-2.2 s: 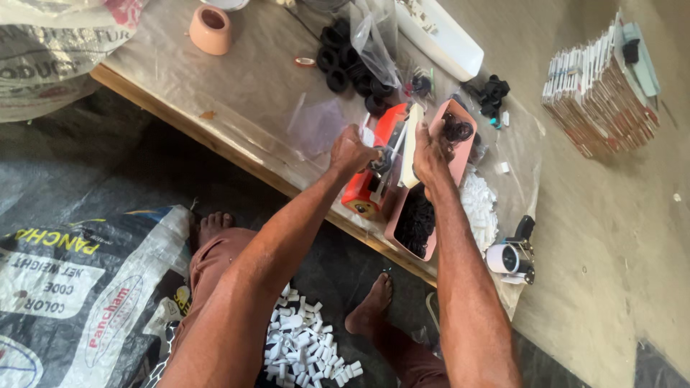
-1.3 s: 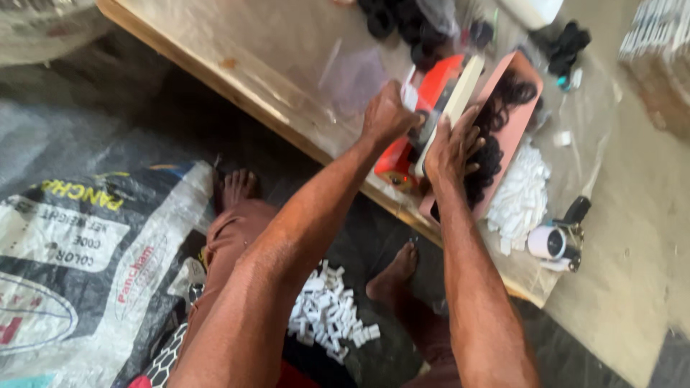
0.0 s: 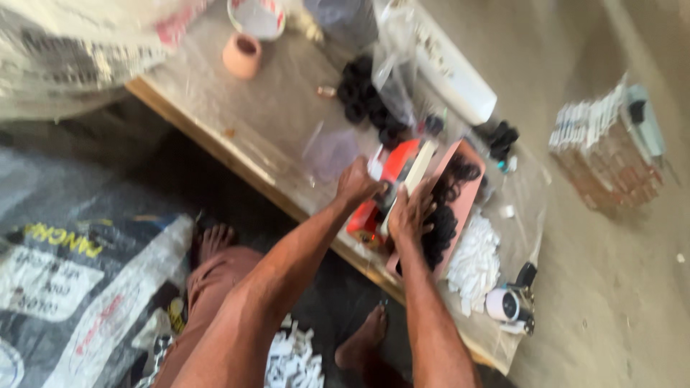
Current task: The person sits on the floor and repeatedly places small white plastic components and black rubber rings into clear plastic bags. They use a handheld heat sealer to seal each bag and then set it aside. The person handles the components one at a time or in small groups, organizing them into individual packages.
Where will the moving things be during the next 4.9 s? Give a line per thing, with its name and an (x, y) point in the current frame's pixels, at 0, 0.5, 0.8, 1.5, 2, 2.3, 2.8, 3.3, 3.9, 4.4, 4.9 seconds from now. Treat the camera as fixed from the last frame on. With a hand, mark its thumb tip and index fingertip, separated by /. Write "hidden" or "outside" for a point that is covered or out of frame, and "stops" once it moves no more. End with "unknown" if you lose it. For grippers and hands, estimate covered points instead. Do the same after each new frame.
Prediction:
red heat sealer with cream lever: (390, 192) (380, 209) (390, 192) stops
clear bag filled with black rings and white parts: (381, 181) (350, 192) (336, 201) (317, 271) (314, 274) (314, 271) (314, 255) (348, 385) outside outside outside
left hand: (383, 187)/(368, 169) (371, 201)/(361, 189) (359, 234)/(353, 211) (354, 350)/(352, 311) (363, 349)/(357, 313) (366, 347)/(359, 310) (342, 329)/(341, 296) (331, 289)/(330, 272) (317, 274)/(317, 258) (263, 276)/(270, 253) (332, 156)/(328, 135)
right hand: (400, 187)/(427, 181) (422, 182)/(443, 174) (438, 249)/(465, 236) (378, 360)/(382, 355) (395, 355)/(388, 355) (404, 354)/(394, 351) (422, 359)/(419, 358) outside outside outside/(451, 381) (320, 331)/(323, 309)

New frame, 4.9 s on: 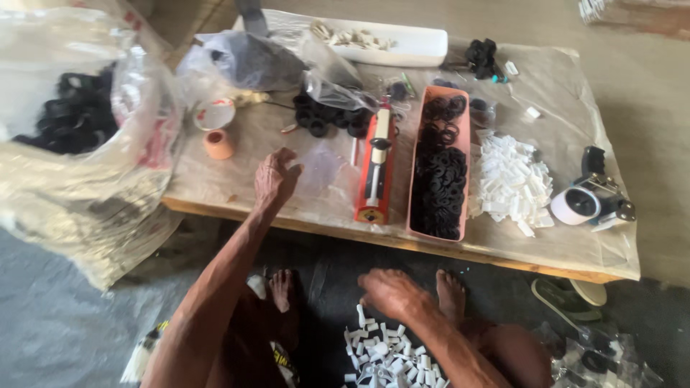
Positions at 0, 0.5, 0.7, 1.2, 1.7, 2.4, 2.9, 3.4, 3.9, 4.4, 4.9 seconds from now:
empty clear plastic bag: (318, 164) (318, 164) (310, 168) (308, 149) (308, 157) (302, 125) (367, 204) (364, 232) (371, 218) (375, 218) (372, 213)
left hand: (300, 166)/(291, 154) (312, 169)/(290, 160) (302, 156)/(292, 160) (297, 142)/(291, 148) (289, 138)/(289, 143) (283, 114)/(286, 120) (348, 203)/(348, 201) (346, 219)/(351, 209) (342, 195)/(341, 197) (344, 199)/(341, 200) (341, 193)/(339, 196)
right hand: (362, 302)/(361, 284) (365, 283)/(366, 273) (364, 283)/(365, 269) (364, 280)/(368, 267) (367, 272)/(376, 264) (366, 254)/(373, 238) (378, 227)/(377, 226) (393, 247)/(392, 245) (395, 229)/(392, 227) (395, 228)/(394, 232) (391, 232)/(389, 232)

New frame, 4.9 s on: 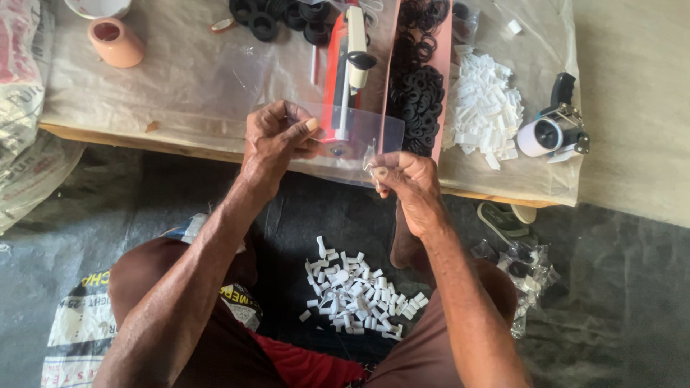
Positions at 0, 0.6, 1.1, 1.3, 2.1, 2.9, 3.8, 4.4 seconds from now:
right hand: (379, 172)/(374, 170) (381, 158)/(384, 179) (371, 172)/(372, 175) (376, 165)/(375, 171) (375, 175)/(375, 178) (369, 177)/(366, 184) (377, 170)/(383, 189) (370, 169)/(372, 179)

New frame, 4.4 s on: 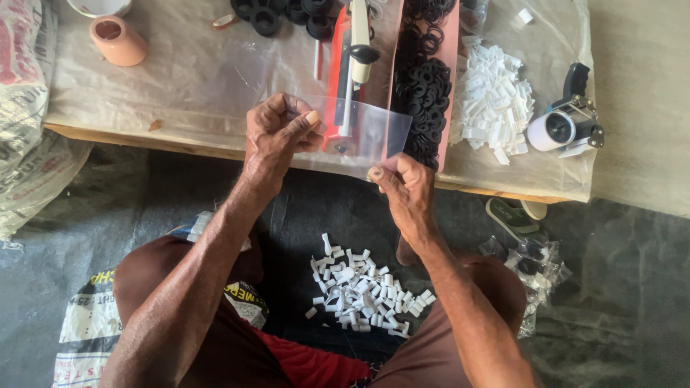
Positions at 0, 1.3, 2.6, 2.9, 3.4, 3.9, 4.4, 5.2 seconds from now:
empty clear plastic bag: (356, 137) (377, 159) (355, 167) (358, 163) (354, 173) (357, 173) (360, 170) (352, 183)
left hand: (315, 113)/(310, 116) (355, 152)/(356, 152) (347, 149)/(348, 150) (349, 145)/(345, 149) (360, 147)/(355, 146) (363, 155)/(363, 153) (364, 161)/(366, 154) (363, 153)/(362, 152)
right hand: (373, 166)/(374, 176) (419, 146)/(415, 160) (380, 178)/(383, 178) (380, 169)/(387, 174) (372, 176)/(381, 182) (366, 184)/(371, 180) (366, 187)/(376, 186) (366, 180)/(374, 190)

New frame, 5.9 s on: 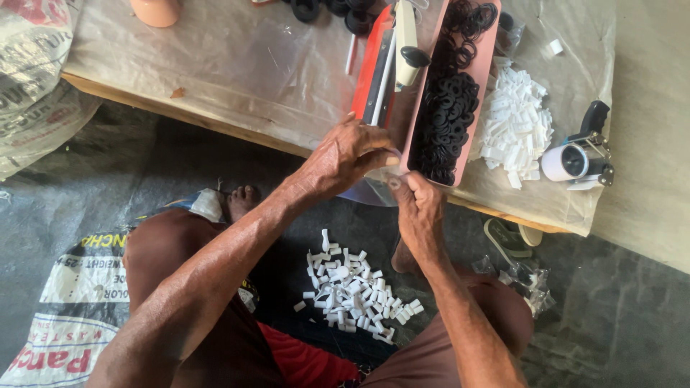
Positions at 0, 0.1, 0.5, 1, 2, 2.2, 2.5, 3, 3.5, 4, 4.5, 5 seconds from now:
empty clear plastic bag: (374, 185) (381, 181) (373, 194) (371, 198) (380, 199) (377, 198) (379, 196) (380, 196) (371, 205) (382, 183) (369, 197) (369, 196)
left hand: (393, 161)/(390, 154) (395, 169)/(392, 161) (388, 171)/(395, 166) (389, 165)/(386, 158) (385, 175)/(389, 167) (389, 167)/(384, 158) (394, 171)/(382, 163) (380, 167)/(392, 157) (393, 171)/(387, 162) (383, 162)/(392, 156) (387, 161)/(387, 156) (394, 166)/(386, 158)
right hand: (391, 177)/(397, 192) (398, 174)/(405, 194) (398, 182)/(395, 194) (402, 177)/(396, 189) (411, 169)/(404, 181) (406, 171)/(403, 178) (409, 170)/(403, 180) (413, 167)/(406, 180) (408, 170)/(400, 183) (405, 174)/(400, 175) (393, 175)/(400, 181) (393, 180)/(389, 179)

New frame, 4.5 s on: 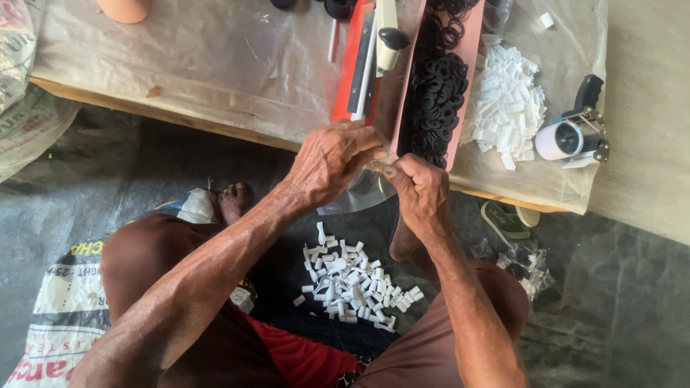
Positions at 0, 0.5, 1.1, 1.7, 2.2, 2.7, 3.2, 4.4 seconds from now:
empty clear plastic bag: (361, 189) (361, 188) (368, 188) (365, 177) (359, 181) (362, 180) (368, 175) (398, 149)
left hand: (378, 151)/(378, 146) (384, 156)/(376, 148) (387, 161)/(382, 150) (379, 153)/(375, 142) (377, 154)/(376, 148) (375, 159)/(378, 148) (378, 163)/(377, 154) (389, 165)/(382, 164)
right hand: (385, 165)/(393, 171) (385, 170)/(381, 169) (379, 174)/(382, 175) (370, 190)/(375, 196) (365, 185)/(366, 190) (372, 194)/(368, 191) (365, 194)/(367, 189) (382, 174)/(389, 174)

